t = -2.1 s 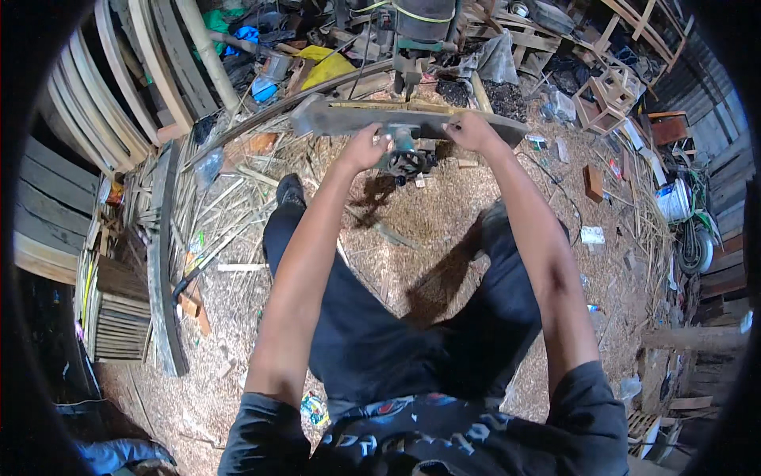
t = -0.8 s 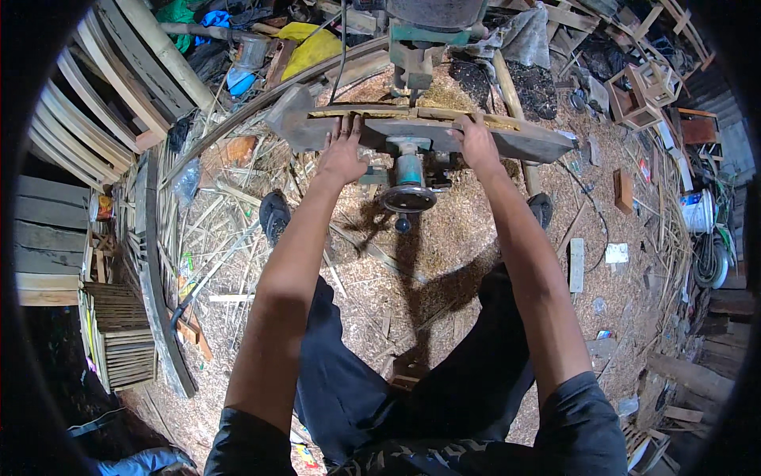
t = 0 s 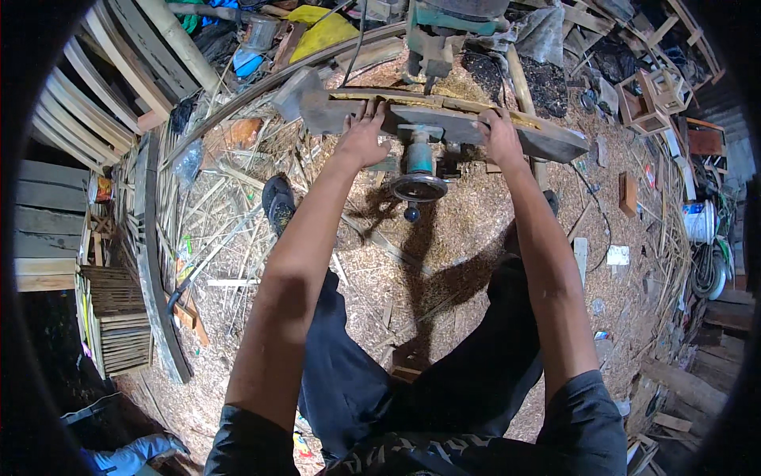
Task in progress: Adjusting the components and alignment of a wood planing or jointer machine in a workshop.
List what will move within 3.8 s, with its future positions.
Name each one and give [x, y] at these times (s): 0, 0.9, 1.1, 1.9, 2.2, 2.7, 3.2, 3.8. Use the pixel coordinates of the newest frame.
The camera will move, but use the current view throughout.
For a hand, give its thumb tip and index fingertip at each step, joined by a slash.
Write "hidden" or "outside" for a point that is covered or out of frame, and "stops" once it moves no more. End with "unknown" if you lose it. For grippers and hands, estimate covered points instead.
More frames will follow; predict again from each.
long dark wooden plank: [442, 125] [462, 128] [462, 127] [459, 127] [451, 126] [474, 126] [460, 128] [460, 128]
round metal clamp handwheel: [419, 188] [419, 188] [419, 188] [419, 185] [413, 189] [429, 185] [436, 180] [414, 187]
left hand: [387, 142]/[379, 103] [389, 148]/[392, 104] [391, 146]/[395, 103] [392, 147]/[399, 102] [376, 146]/[390, 104] [385, 143]/[401, 102] [421, 147]/[416, 148] [378, 166]/[392, 166]
right hand: [478, 124]/[483, 115] [481, 123]/[491, 105] [444, 144]/[457, 130] [442, 156]/[444, 164] [473, 140]/[458, 148] [448, 152]/[454, 159] [447, 150]/[442, 158] [388, 132]/[392, 131]

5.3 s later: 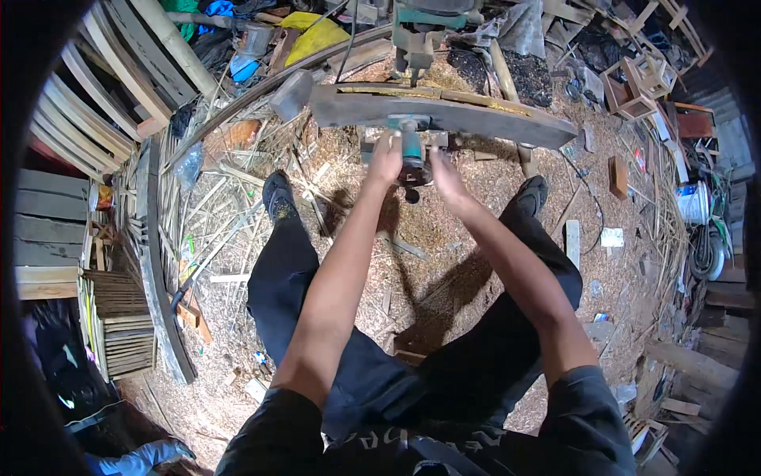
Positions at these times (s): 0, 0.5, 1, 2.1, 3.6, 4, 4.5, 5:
round metal clamp handwheel: [411, 176] [409, 171] [418, 167] [420, 163] [412, 163] [396, 166] [418, 165] [406, 166]
left hand: [391, 137]/[382, 132] [376, 177]/[375, 169] [405, 145]/[409, 143] [401, 137]/[405, 144] [396, 142]/[398, 158] [386, 149]/[391, 161] [404, 141]/[403, 150] [382, 154]/[389, 164]
right hand: [433, 142]/[428, 146] [419, 154]/[430, 150] [436, 154]/[426, 162] [446, 142]/[437, 145] [433, 145]/[426, 142] [421, 150]/[416, 160] [448, 147]/[427, 159] [428, 142]/[423, 158]

